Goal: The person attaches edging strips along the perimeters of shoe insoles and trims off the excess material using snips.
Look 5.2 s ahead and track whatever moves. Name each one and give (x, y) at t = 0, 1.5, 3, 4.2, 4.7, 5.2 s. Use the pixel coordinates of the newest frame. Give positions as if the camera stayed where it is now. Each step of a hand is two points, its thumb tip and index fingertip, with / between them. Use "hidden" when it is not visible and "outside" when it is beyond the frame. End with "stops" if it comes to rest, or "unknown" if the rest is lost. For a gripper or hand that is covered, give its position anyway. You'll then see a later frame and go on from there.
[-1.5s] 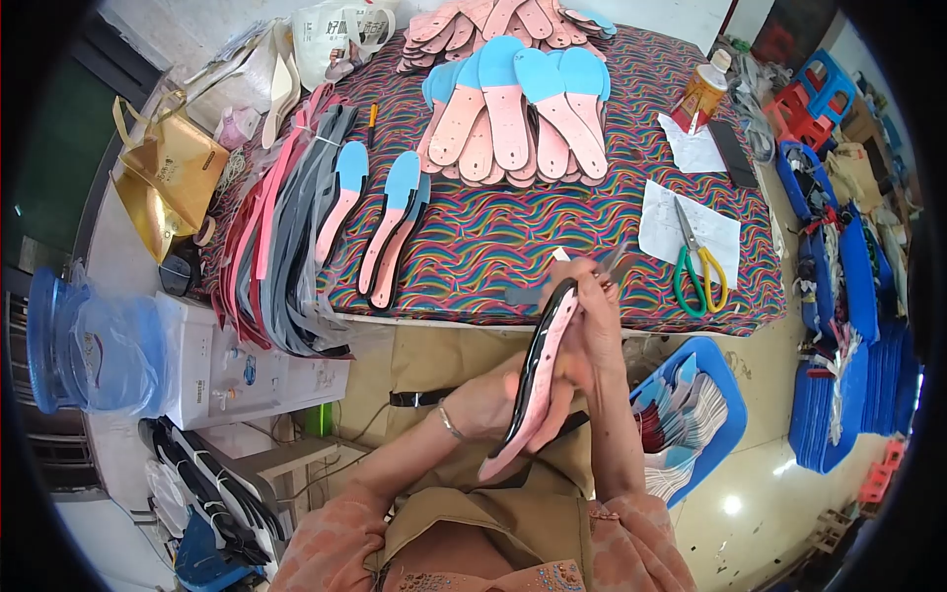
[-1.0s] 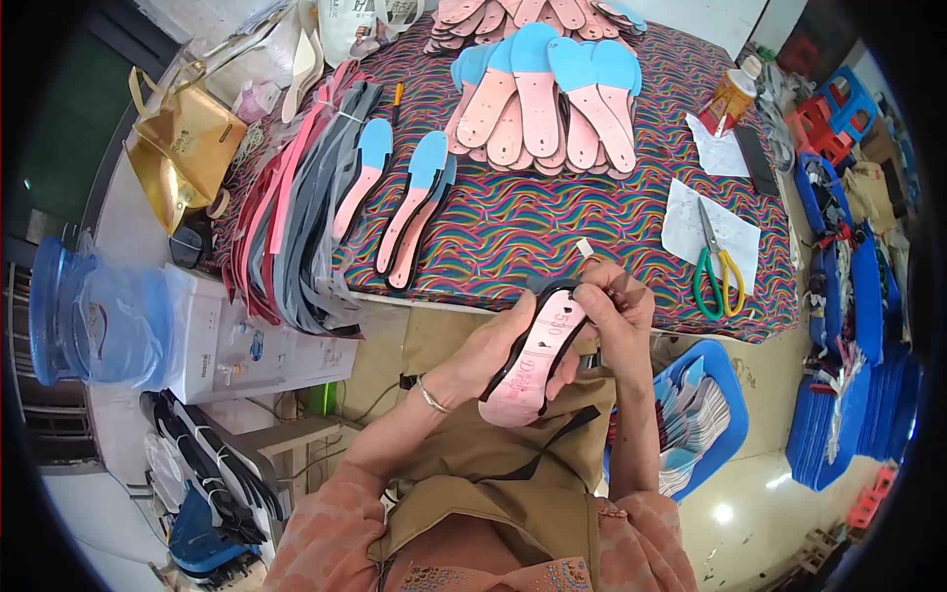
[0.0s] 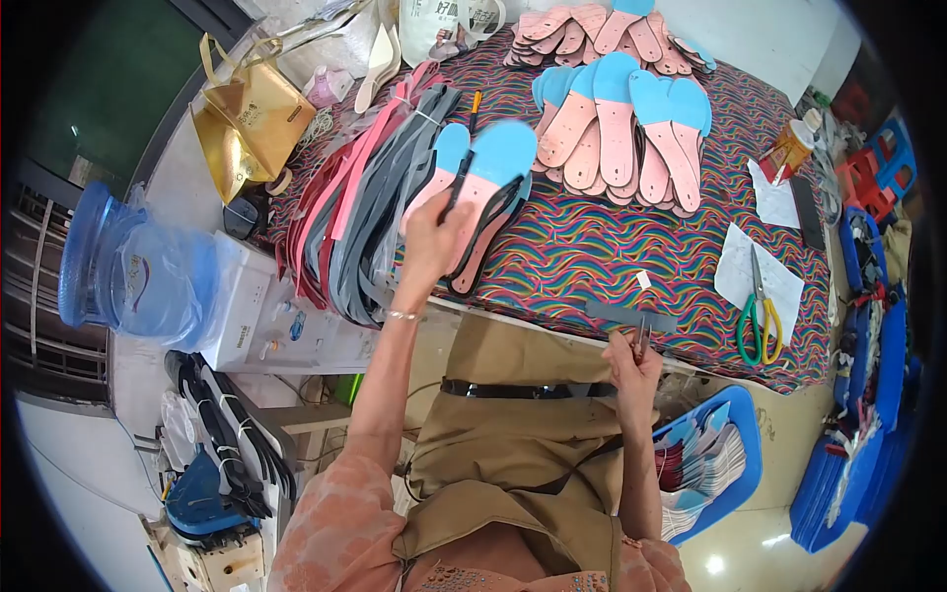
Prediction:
pink and blue insole with black edging: (478, 192) (462, 205) stops
black and gray edging strip: (525, 389) (507, 385) (396, 306) (529, 382) (717, 373) (717, 322)
small metal thread snips: (642, 339) (575, 385) hidden hidden hidden (751, 310)
left hand: (475, 213)/(465, 204) (458, 291)/(461, 282) (441, 337)/(434, 299) (311, 364)/(313, 359) (534, 358)/(548, 353) (700, 304)/(691, 306)
right hand: (617, 338)/(610, 358) (561, 396)/(565, 379) (452, 336)/(456, 332) unknown

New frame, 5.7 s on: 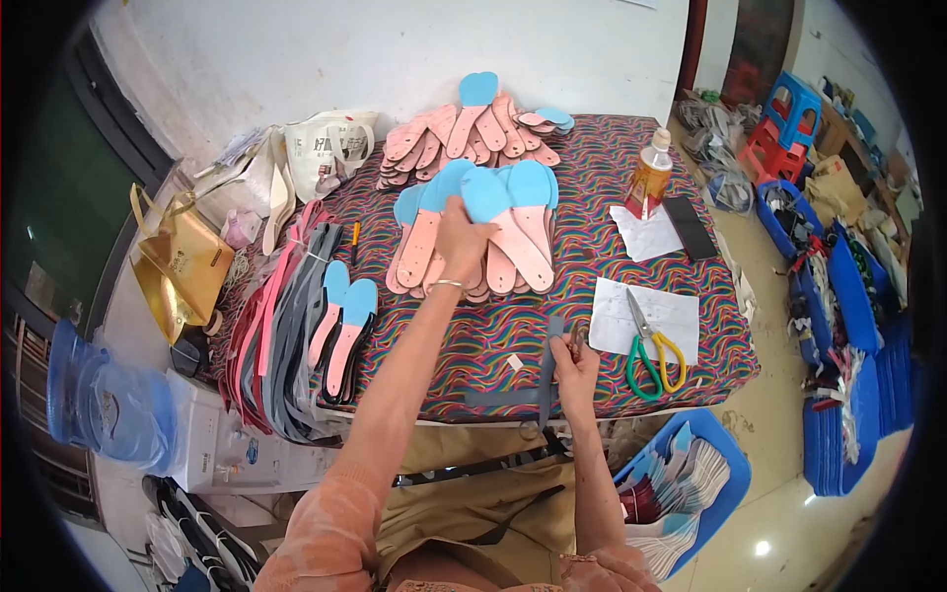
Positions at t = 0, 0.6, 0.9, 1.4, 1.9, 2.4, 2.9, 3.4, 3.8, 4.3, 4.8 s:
pink and blue insole with marked toe: (503, 225) (451, 372) (460, 417) (461, 427) (468, 435) (454, 414) (462, 414) (433, 366) (475, 405) (478, 418) (403, 369)
black and gray edging strip: (547, 373) (543, 406) (503, 419) (490, 425) (492, 451) (476, 423) (482, 426) (462, 416) (489, 450) (476, 477) (463, 447)
small metal thread snips: (576, 342) (583, 382) (543, 408) (526, 422) (541, 412) (509, 439) (506, 459) (490, 477) (526, 415) (503, 425) (488, 498)
left hand: (493, 225)/(466, 211) (445, 357)/(459, 350) (463, 407)/(466, 394) (463, 419)/(467, 408) (474, 429)/(480, 421) (457, 404)/(465, 395) (466, 406)/(472, 392) (427, 381)/(453, 383) (481, 443)/(490, 441) (484, 448)/(491, 445) (425, 382)/(434, 377)
right hand: (557, 341)/(552, 348) (556, 382)/(547, 379) (511, 413)/(507, 398) (496, 421)/(489, 400) (500, 420)/(506, 424) (485, 444)/(489, 417) (484, 448)/(484, 442) (479, 457)/(475, 449) (481, 428)/(486, 418) (472, 428)/(479, 404) (492, 480)/(483, 460)

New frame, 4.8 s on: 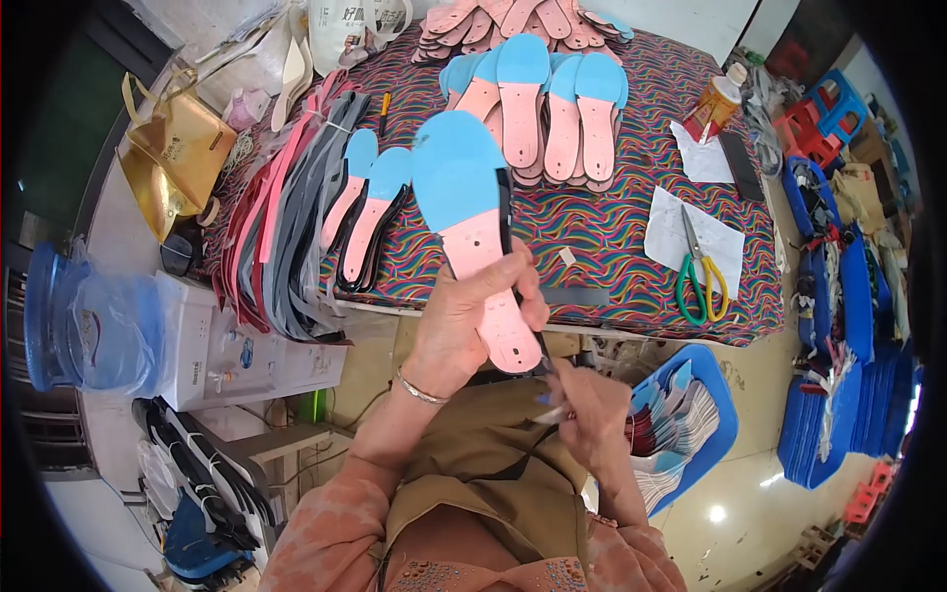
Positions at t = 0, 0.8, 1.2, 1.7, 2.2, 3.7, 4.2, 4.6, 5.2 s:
pink and blue insole with marked toe: (475, 241) (589, 316) (519, 345) (478, 368) (536, 363) (481, 311) (429, 320) (434, 332) (446, 329)
black and gray edging strip: (542, 348) (655, 335) (595, 383) (618, 382) (575, 342) (546, 330) (529, 302) (508, 299) (508, 299)
small metal thread snips: (553, 413) (648, 367) (629, 402) (718, 367) (623, 385) (599, 348) (606, 281) (582, 288) (543, 298)
left hand: (514, 258)/(521, 254) (580, 397)/(589, 367) (549, 394)/(558, 365) (526, 386)/(519, 367) (571, 341)/(581, 315) (524, 313)/(538, 304) (418, 256)/(437, 274) (413, 276)/(430, 291) (454, 293)/(475, 300)
right hand: (557, 391)/(553, 366) (641, 370)/(650, 346) (623, 401)/(620, 376) (669, 376)/(676, 359) (573, 376)/(576, 364) (557, 347)/(560, 330) (574, 287)/(583, 261) (497, 343)/(491, 337) (543, 310)/(526, 313)

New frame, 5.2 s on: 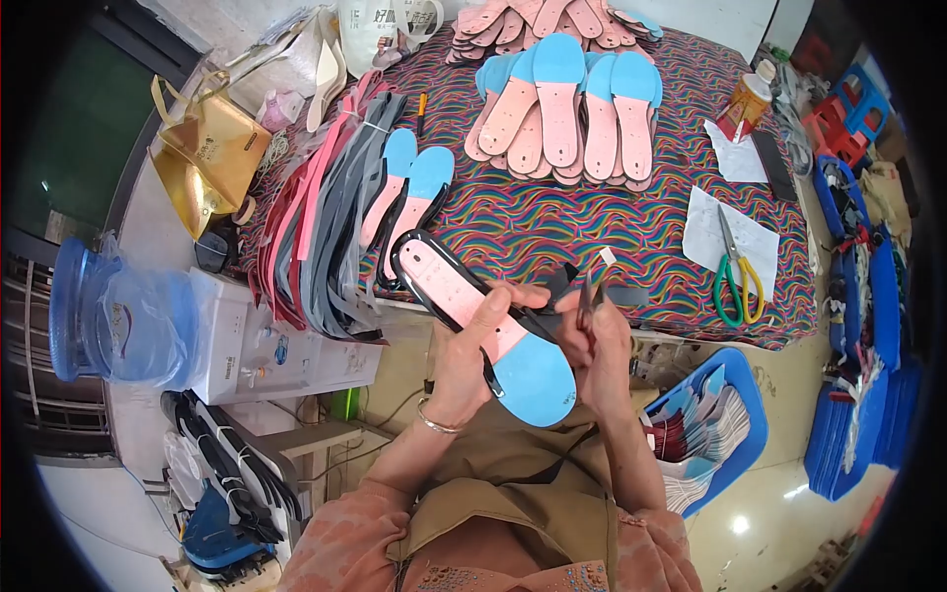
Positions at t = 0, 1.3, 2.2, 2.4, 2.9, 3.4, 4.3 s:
pink and blue insole with marked toe: (491, 326) (565, 351) (570, 363) (563, 361) (560, 367) (502, 237) (410, 194)
black and gray edging strip: (559, 289) (559, 289) (559, 289) (559, 289) (559, 289) (559, 289) (590, 289)
small metal thread snips: (587, 296) (639, 294) (665, 279) (662, 279) (639, 291) (587, 283) (633, 311)
left hand: (499, 289)/(520, 297) (595, 366)/(585, 330) (566, 298)/(628, 333) (571, 298)/(619, 334) (572, 313)/(606, 326) (486, 264)/(498, 269) (561, 293)/(555, 279)
right hand: (588, 307)/(571, 310) (602, 298)/(619, 321) (628, 269)/(621, 285) (614, 276)/(608, 289) (599, 282)/(600, 304) (568, 287)/(560, 322) (607, 306)/(602, 311)

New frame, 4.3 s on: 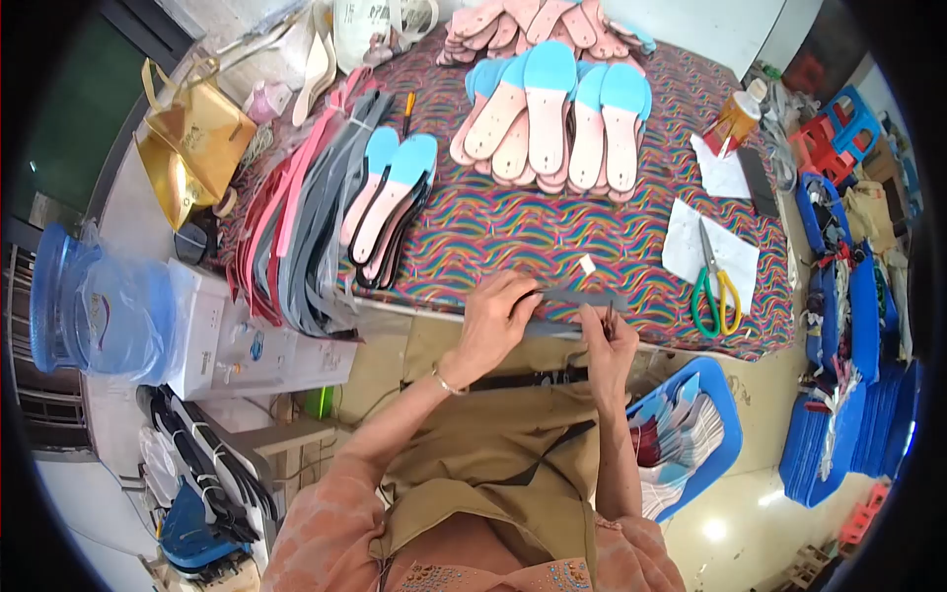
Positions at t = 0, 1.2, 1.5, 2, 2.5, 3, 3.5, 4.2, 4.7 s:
pink and blue insole: (587, 127) (587, 127) (614, 128) (618, 133) (578, 117) (543, 304) (533, 336) (549, 313) (556, 310)
black and gray edging strip: (570, 297) (614, 261) (611, 266) (616, 270) (611, 272) (652, 338) (579, 341) (579, 333) (578, 323)
small metal thread snips: (611, 320) (674, 196) (657, 192) (673, 225) (693, 273) (714, 342) (627, 346) (629, 329) (596, 367)
left hand: (541, 300)/(535, 286) (643, 134)/(612, 89) (642, 137)/(603, 78) (641, 149)/(613, 85) (604, 124)/(612, 97) (564, 290)/(565, 278) (551, 332)/(556, 322) (569, 300)/(574, 290) (574, 298)/(580, 280)
right hand: (585, 314)/(581, 319) (657, 184)/(647, 178) (645, 182)/(639, 180) (652, 186)/(646, 186) (644, 184)/(646, 183) (668, 315)/(667, 305) (584, 335)/(584, 312) (588, 319)/(589, 299) (567, 350)/(564, 346)

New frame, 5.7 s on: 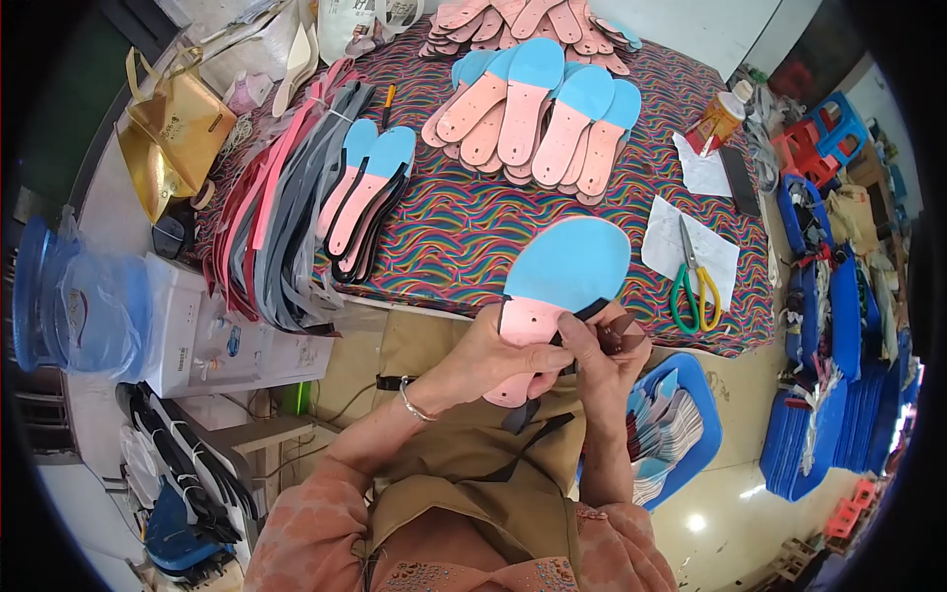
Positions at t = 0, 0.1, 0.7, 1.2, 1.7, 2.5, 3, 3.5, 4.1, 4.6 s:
pink and blue insole: (545, 311) (540, 313) (441, 247) (461, 256) (469, 335) (508, 371) (538, 345) (533, 339) (508, 329) (460, 314)
black and gray edging strip: (540, 377) (536, 382) (515, 330) (538, 331) (537, 360) (572, 368) (559, 320) (570, 348) (531, 307) (461, 265)
small metal thread snips: (620, 332) (602, 331) (534, 421) (566, 388) (571, 406) (672, 362) (607, 330) (628, 374) (588, 366) (595, 335)
left hand: (568, 356)/(573, 339) (562, 350)/(567, 341) (454, 223)/(479, 243) (512, 297)/(532, 318) (516, 390)/(526, 356) (527, 407)/(531, 388) (563, 301)/(583, 264) (535, 277)/(537, 272) (563, 343)/(578, 319) (483, 275)/(488, 276)
right hand: (568, 326)/(571, 317) (568, 319)/(573, 319) (517, 382)/(524, 364) (536, 359)/(543, 352) (561, 388)/(561, 361) (617, 375)/(629, 358) (563, 328)/(562, 325) (577, 374)/(582, 348) (549, 350)/(556, 335) (543, 361)/(550, 326)

